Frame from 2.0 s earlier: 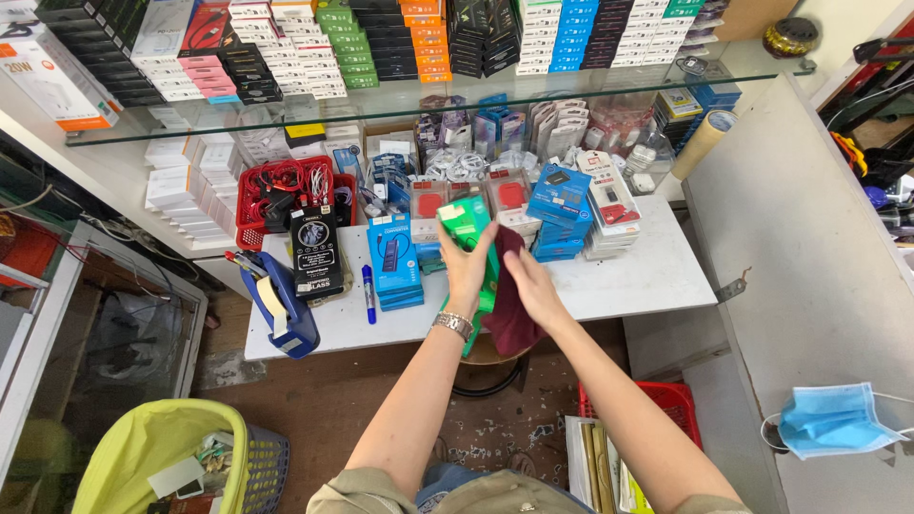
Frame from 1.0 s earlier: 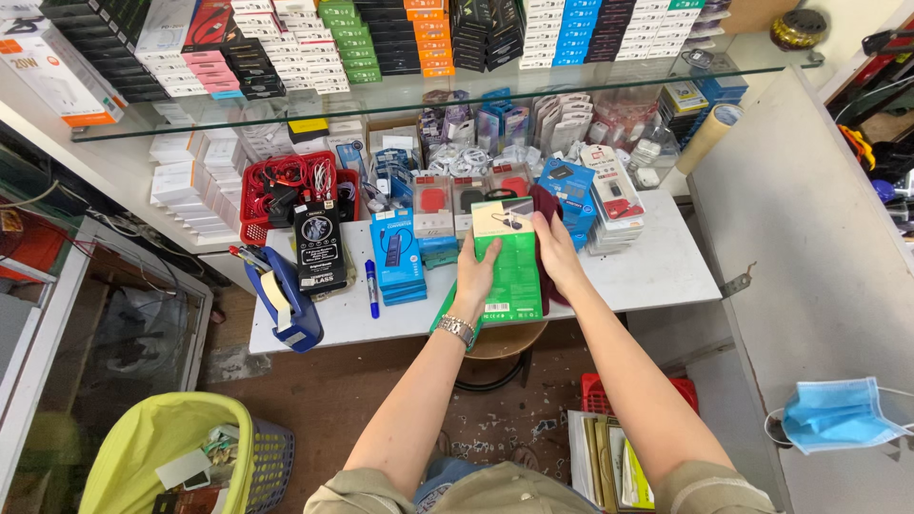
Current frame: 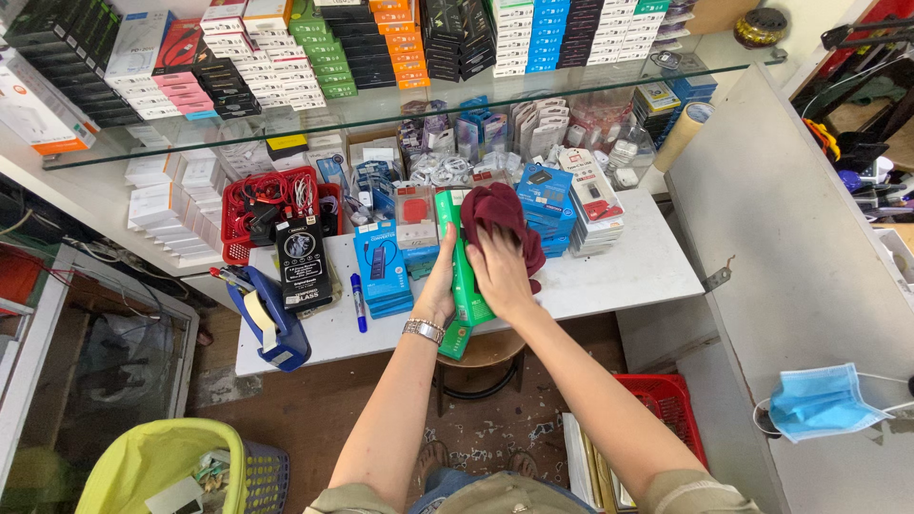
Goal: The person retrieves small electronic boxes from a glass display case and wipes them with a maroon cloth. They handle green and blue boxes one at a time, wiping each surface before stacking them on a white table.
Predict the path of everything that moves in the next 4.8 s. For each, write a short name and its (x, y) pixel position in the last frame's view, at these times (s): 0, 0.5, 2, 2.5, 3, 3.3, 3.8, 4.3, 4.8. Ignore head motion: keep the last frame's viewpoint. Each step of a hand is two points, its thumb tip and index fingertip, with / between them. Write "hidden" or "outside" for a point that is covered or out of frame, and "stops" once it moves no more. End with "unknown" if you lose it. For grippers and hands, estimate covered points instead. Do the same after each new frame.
maroon cloth: (500, 217) (478, 183) (480, 264) (509, 253) (477, 219) (516, 284) (483, 329) (508, 298) (487, 305)
green converter box: (460, 257) (473, 266) (442, 251) (441, 243) (452, 253) (472, 251) (464, 239) (469, 263) (450, 238)
left hand: (445, 230)/(470, 232) (452, 230)/(478, 240) (391, 254)/(428, 239) (384, 232)/(428, 217) (423, 224)/(458, 223) (438, 221)/(460, 228) (449, 225)/(420, 212) (459, 237)/(465, 229) (474, 237)/(464, 226)
right hand: (485, 245)/(489, 228) (482, 204)/(484, 188) (495, 253)/(501, 235) (516, 243)/(519, 238) (458, 250)/(460, 223) (504, 206)/(501, 195) (480, 262)/(496, 234) (490, 226)/(490, 213) (486, 224)/(458, 217)

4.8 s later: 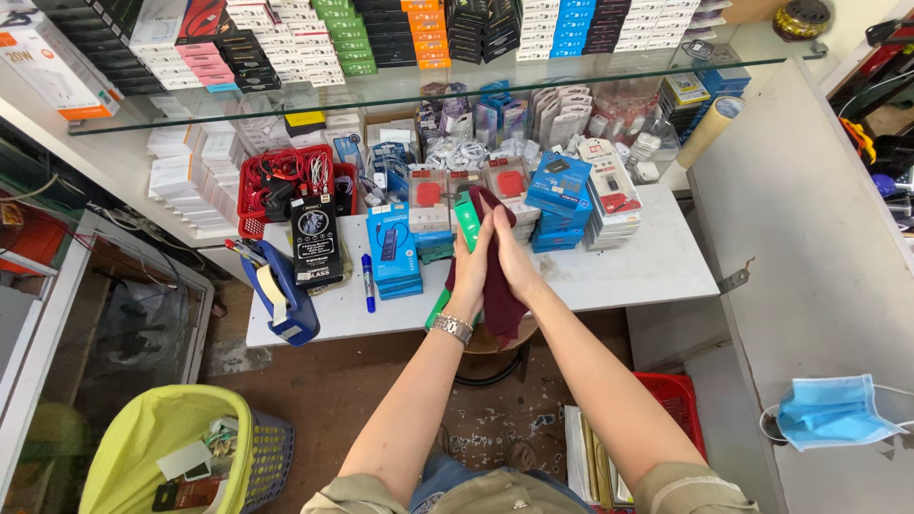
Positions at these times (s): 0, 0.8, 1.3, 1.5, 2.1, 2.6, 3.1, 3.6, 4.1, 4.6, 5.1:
maroon cloth: (497, 293) (487, 278) (488, 275) (503, 280) (576, 282) (554, 298) (552, 244) (542, 242) (542, 212) (543, 246) (521, 226)
green converter box: (467, 224) (385, 223) (390, 240) (388, 227) (394, 234) stops
green converter box: (437, 310) (437, 310) (437, 310) (437, 310) (468, 294) (528, 273) (508, 241) (530, 253) (503, 259) (505, 253) (502, 270)
left hand: (488, 223)/(477, 212) (390, 225)/(364, 216) (391, 236)/(367, 227) (403, 233)/(384, 220) (491, 319)/(452, 270) (537, 301)/(482, 244) (479, 223)/(477, 216) (502, 230)/(503, 217) (506, 245)/(503, 216) (497, 253)/(494, 228) (498, 262)/(504, 231)
right hand: (502, 211)/(473, 202) (496, 232)/(496, 224) (484, 234)/(481, 233) (506, 226)/(509, 228) (591, 233)/(591, 239) (538, 256)/(545, 228) (557, 220)/(556, 192) (539, 219)/(548, 185) (515, 233)/(510, 210) (561, 223)/(557, 203) (523, 216)/(508, 198)

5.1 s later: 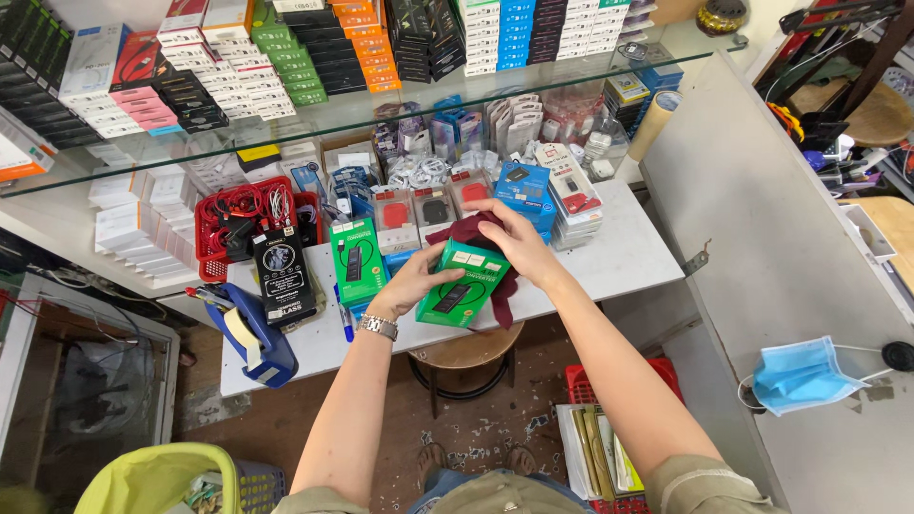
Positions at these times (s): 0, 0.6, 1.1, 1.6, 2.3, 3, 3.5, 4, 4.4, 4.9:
maroon cloth: (483, 236) (522, 269) (474, 280) (489, 304) (477, 243) (501, 301) (484, 288) (491, 265) (477, 296) (482, 215)
green converter box: (461, 284) (460, 287) (445, 224) (422, 241) (487, 295) (473, 271) (434, 242) (407, 258) (416, 265) (461, 278)
left hand: (465, 274)/(469, 242) (459, 274)/(459, 249) (437, 246)/(436, 223) (385, 231)/(376, 213) (459, 235)/(462, 229) (444, 236)/(431, 228) (445, 215)/(434, 227) (372, 228)/(393, 224) (376, 240)/(402, 234) (441, 228)/(466, 233)
right hand: (483, 226)/(467, 210) (530, 219)/(515, 213) (441, 283)/(445, 232) (509, 283)/(512, 266) (468, 227)/(479, 199) (484, 231)/(501, 210) (448, 274)/(467, 224) (459, 266)/(465, 236) (484, 238)/(484, 216) (464, 222)/(464, 191)

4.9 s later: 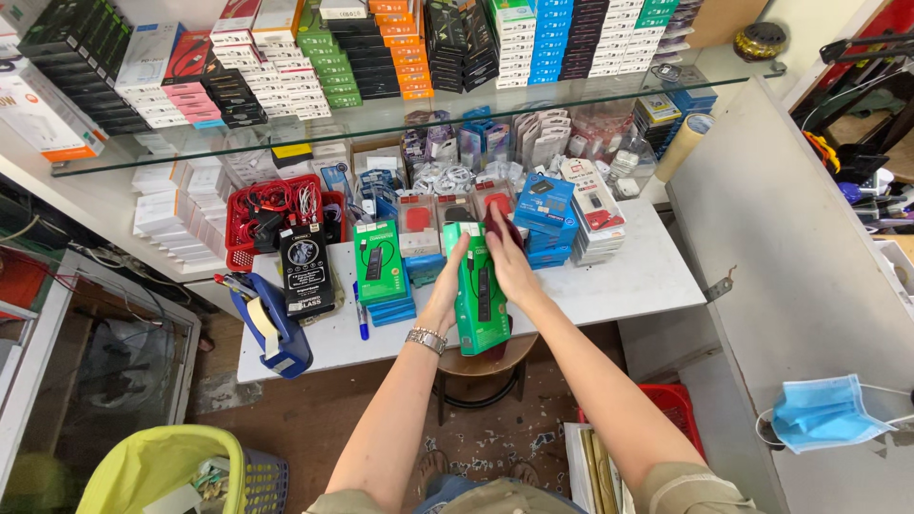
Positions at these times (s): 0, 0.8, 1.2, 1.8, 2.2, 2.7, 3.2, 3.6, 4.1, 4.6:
maroon cloth: (503, 228) (493, 248) (503, 262) (491, 303) (486, 276) (506, 252) (475, 322) (461, 302) (481, 301) (479, 273)
green converter box: (478, 288) (465, 305) (467, 273) (465, 276) (440, 296) (472, 287) (440, 252) (384, 238) (384, 265) (376, 259)
left hand: (462, 239)/(485, 245) (486, 271)/(486, 263) (489, 281)/(473, 243) (476, 300)/(453, 230) (464, 254)/(420, 235) (460, 233)/(463, 234) (394, 214)/(419, 221) (361, 238)/(371, 239) (368, 255)/(354, 257) (476, 260)/(477, 254)
right hand: (485, 234)/(486, 204) (501, 244)/(486, 230) (528, 225)/(509, 215) (476, 251)/(475, 239) (526, 231)/(499, 217) (512, 223)/(501, 211) (473, 260)/(479, 233) (473, 266)/(474, 251) (513, 238)/(500, 239) (506, 237)/(508, 225)

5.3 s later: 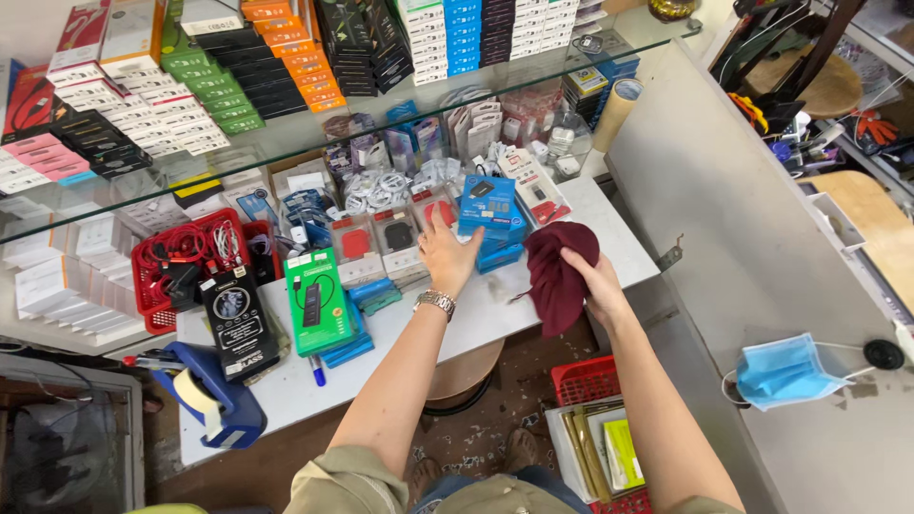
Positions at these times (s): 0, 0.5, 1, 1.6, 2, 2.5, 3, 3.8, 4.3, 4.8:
maroon cloth: (557, 271) (536, 228) (517, 258) (491, 293) (468, 292) (475, 274) (459, 275) (495, 257) (508, 270) (490, 256)
blue adapter box: (487, 203) (496, 207) (486, 229) (452, 293) (444, 302) (452, 298) (436, 284) (473, 302) (464, 278) (475, 313)
left hand: (482, 234)/(434, 206) (520, 248)/(474, 179) (511, 267)/(446, 186) (442, 313)/(413, 246) (435, 295)/(443, 271) (442, 287)/(456, 266) (460, 304)/(444, 249) (468, 320)/(464, 268) (450, 265)/(439, 246) (476, 285)/(470, 267)
right hand: (566, 250)/(562, 240) (537, 216)/(548, 201) (527, 225)/(528, 206) (478, 282)/(492, 262) (456, 286)/(490, 244) (472, 264)/(499, 233) (456, 275)/(463, 237) (482, 244)/(499, 215) (501, 261)/(516, 230) (478, 258)/(483, 226)

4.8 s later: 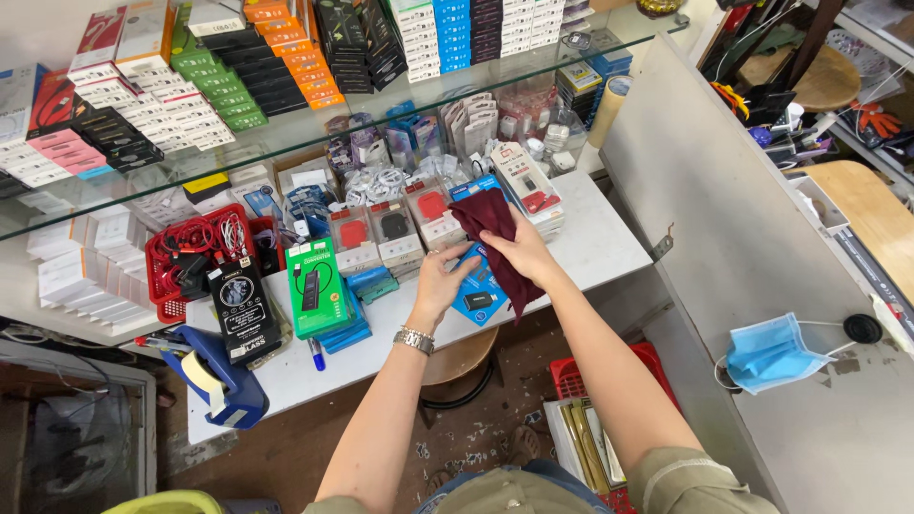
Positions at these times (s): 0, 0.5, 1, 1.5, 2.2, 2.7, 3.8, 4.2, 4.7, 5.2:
maroon cloth: (493, 236) (506, 243) (502, 246) (496, 260) (479, 256) (506, 288) (483, 268) (502, 255) (503, 272) (502, 277)
blue adapter box: (478, 290) (475, 274) (468, 278) (463, 264) (460, 283) (473, 254) (462, 288) (463, 266) (459, 247) (470, 249)
left hand: (479, 263)/(474, 246) (471, 259)/(464, 235) (465, 255)/(460, 237) (449, 243)/(427, 232) (447, 236)/(464, 236) (439, 227)/(430, 222) (482, 283)/(460, 246) (475, 247)/(459, 231) (430, 225)/(440, 223) (442, 223)/(455, 224)
right hand: (481, 236)/(486, 208) (490, 238)/(497, 208) (490, 241)/(502, 217) (502, 233)/(487, 228) (472, 258)/(499, 234) (499, 250)/(496, 236) (483, 250)/(480, 231) (510, 228)/(497, 219) (501, 240)/(491, 227) (509, 223)/(487, 224)

